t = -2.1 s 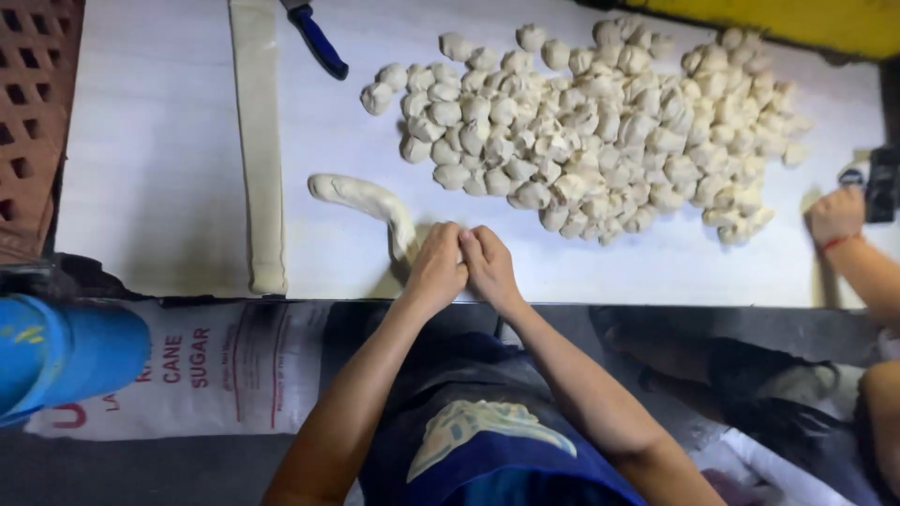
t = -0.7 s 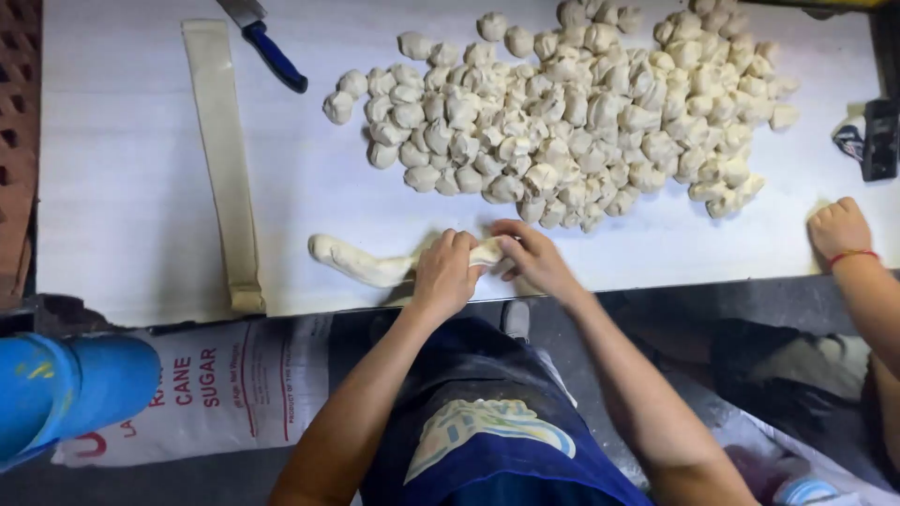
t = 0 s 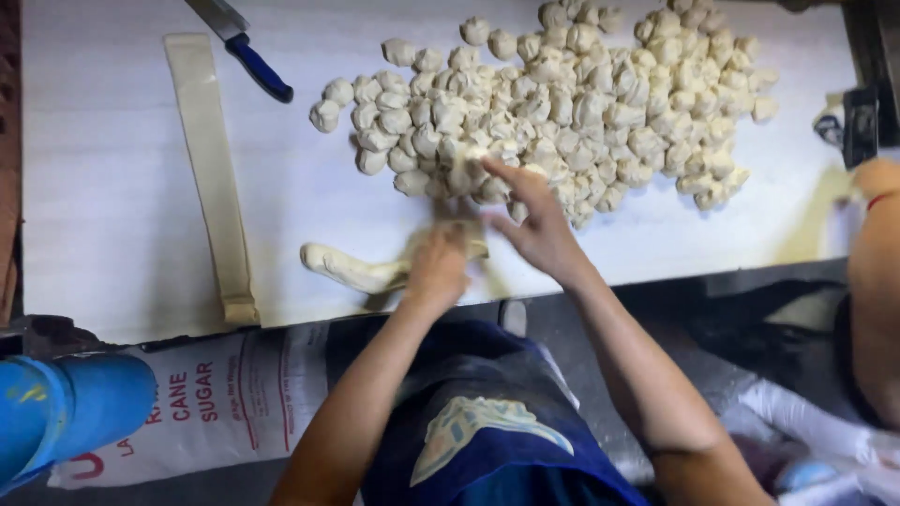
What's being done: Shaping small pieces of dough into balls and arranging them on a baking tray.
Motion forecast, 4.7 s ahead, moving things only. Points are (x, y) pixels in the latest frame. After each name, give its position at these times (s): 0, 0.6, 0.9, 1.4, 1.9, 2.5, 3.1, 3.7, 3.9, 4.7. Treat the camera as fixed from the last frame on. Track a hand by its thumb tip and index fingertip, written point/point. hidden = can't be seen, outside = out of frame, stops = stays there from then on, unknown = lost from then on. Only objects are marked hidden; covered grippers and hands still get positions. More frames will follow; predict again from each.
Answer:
short rolled dough rope: (390, 274) (363, 267) (367, 257) (348, 250) (340, 259) (322, 255) (343, 242) (297, 218) (323, 243) (333, 220)
left hand: (461, 255)/(448, 224) (450, 213)/(443, 217) (419, 259)/(408, 236) (417, 215)/(414, 217) (401, 256)/(389, 226) (361, 260)/(352, 232) (368, 232)/(348, 218) (345, 190)/(338, 194) (390, 273)/(358, 222) (353, 205)/(355, 211)
right hand: (482, 213)/(477, 172) (445, 288)/(444, 295) (446, 198)/(444, 189) (401, 315)/(402, 318) (390, 214)/(396, 223) (358, 221)/(365, 237) (376, 179)/(372, 149) (352, 319)/(345, 323) (390, 230)/(385, 182) (391, 298)/(380, 299)

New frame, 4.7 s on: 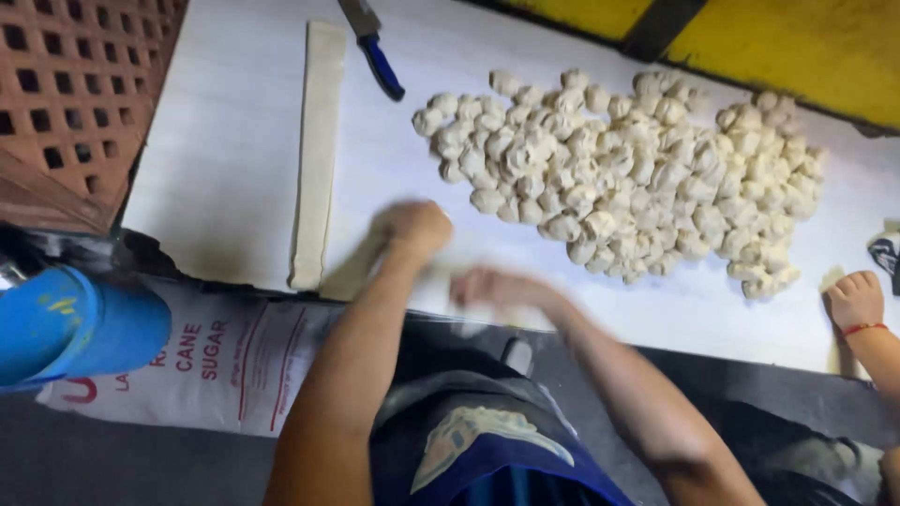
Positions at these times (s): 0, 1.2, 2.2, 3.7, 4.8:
short rolled dough rope: (411, 225) (431, 201) hidden hidden hidden
long strip of dough: (318, 156) (318, 156) (315, 142) (439, 238) (452, 262)
left hand: (434, 216)/(431, 222) (445, 207)/(439, 223) (312, 15)/(304, 16) (388, 164)/(379, 138) (516, 290)/(520, 260)
right hand: (452, 310)/(440, 309) (501, 364)/(496, 349) (279, 260)/(332, 219) (398, 200)/(410, 186) (526, 291)/(533, 260)

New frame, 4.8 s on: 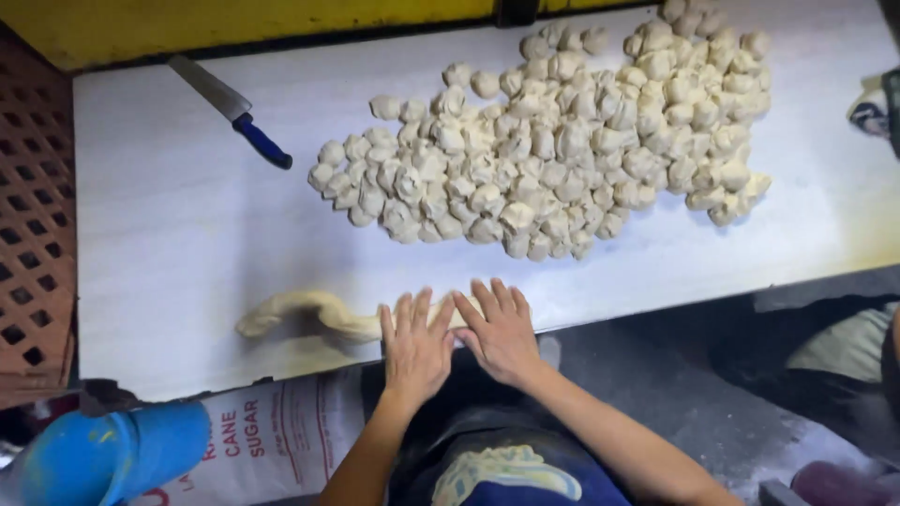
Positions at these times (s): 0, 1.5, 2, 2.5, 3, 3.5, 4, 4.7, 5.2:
long strip of dough: (377, 327) (362, 328) (340, 343) (350, 336) (341, 340) (332, 344) (331, 328) (334, 319) (305, 318)
left hand: (448, 333)/(444, 302) (514, 294)/(484, 260) (460, 333)/(455, 301) (486, 312)/(469, 275) (460, 306)/(456, 287) (424, 322)/(418, 304) (442, 286)/(424, 270) (417, 276)/(419, 280) (378, 342)/(359, 304)
right hand: (455, 334)/(457, 297) outside/(531, 494) (454, 294)/(464, 303) (453, 350)/(451, 310) (451, 269)/(457, 275) (431, 283)/(437, 286) (396, 394)/(420, 391) (405, 363)/(419, 367) (365, 304)/(379, 312)

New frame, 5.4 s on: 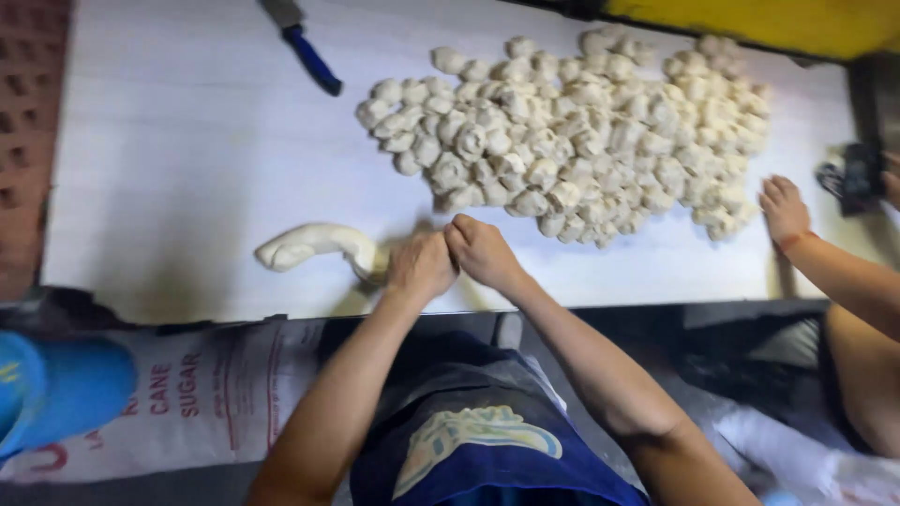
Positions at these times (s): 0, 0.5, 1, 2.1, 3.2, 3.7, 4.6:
long strip of dough: (359, 249) (363, 251) (378, 244) (449, 268) (436, 265) (420, 258) (415, 253)
left hand: (449, 253)/(441, 253) (399, 287)/(399, 244) (389, 257)/(374, 228) (527, 268)/(517, 255) (512, 270)/(499, 250) (475, 256)/(464, 216) (453, 266)/(440, 231)
right hand: (445, 231)/(452, 241) (454, 255)/(448, 217) (428, 257)/(428, 226) (525, 230)/(524, 246) (503, 224)/(506, 238) (544, 193)/(552, 163) (537, 166)/(549, 165)

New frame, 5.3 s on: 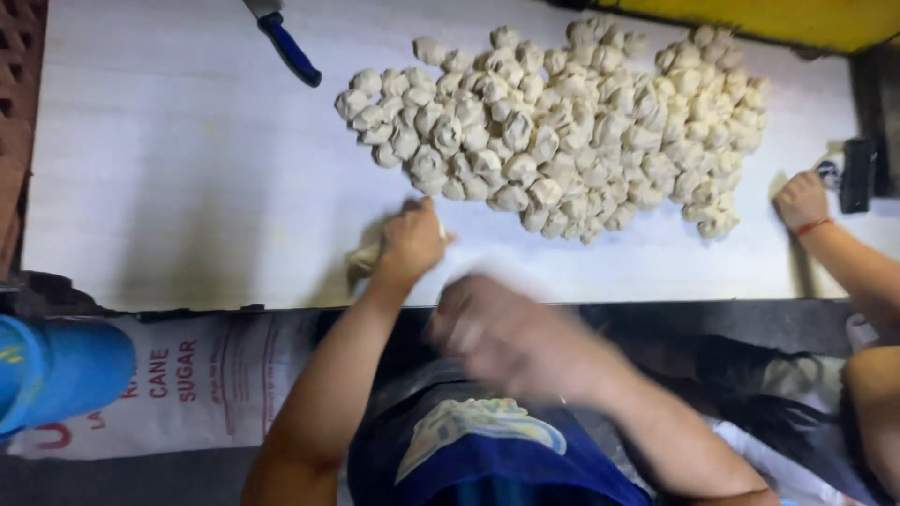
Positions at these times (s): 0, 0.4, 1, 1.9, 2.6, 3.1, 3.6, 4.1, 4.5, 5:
long strip of dough: (394, 250) (379, 278) (391, 262) (450, 246) (464, 246) (467, 248) (430, 164) hidden hidden hidden
left hand: (456, 252)/(431, 222) (406, 292)/(396, 252) (447, 281)/(418, 234) (465, 252)/(456, 241) (461, 258)/(463, 236) (470, 258)/(467, 233) (454, 152)/(427, 174) (411, 288)/(415, 291) (530, 350)/(523, 324) (516, 308)/(519, 302)
right hand: (465, 356)/(468, 337) (407, 245)/(411, 258) (491, 196)/(502, 177) (460, 220)/(467, 232) (488, 229)/(472, 231) (478, 229)/(474, 242) (556, 446)/(518, 426) (424, 354)/(423, 353) (519, 365)/(530, 339) (549, 479)/(552, 477)

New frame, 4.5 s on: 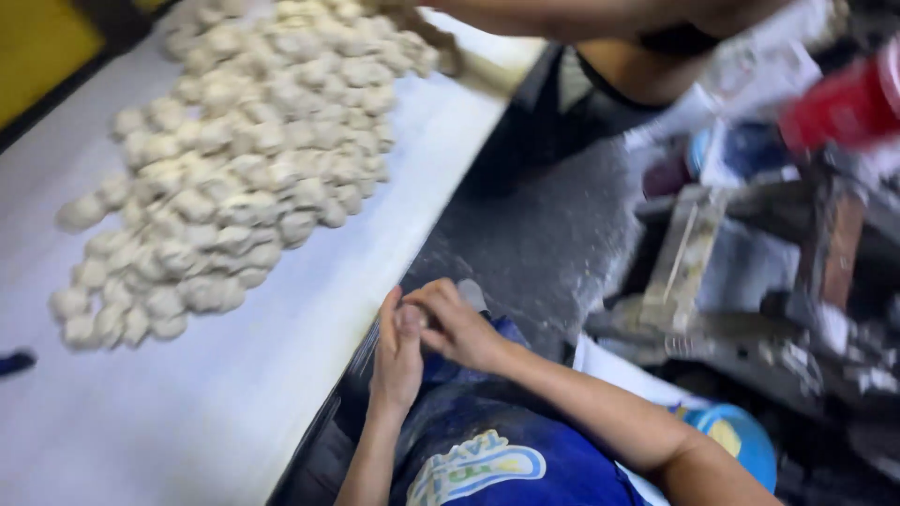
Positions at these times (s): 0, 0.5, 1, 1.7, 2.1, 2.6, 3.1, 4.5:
left hand: (409, 312)/(397, 289) (391, 276)/(387, 270) (365, 276)/(353, 285) (399, 348)/(399, 357) (457, 485)/(463, 490) (290, 504)/(311, 499) outside outside
right hand: (414, 331)/(404, 301) (553, 322)/(554, 317) (737, 290)/(724, 302) (431, 349)/(427, 349) (340, 404)/(304, 388) (340, 415)/(312, 405) (406, 449)/(405, 437) (307, 499)/(288, 457)

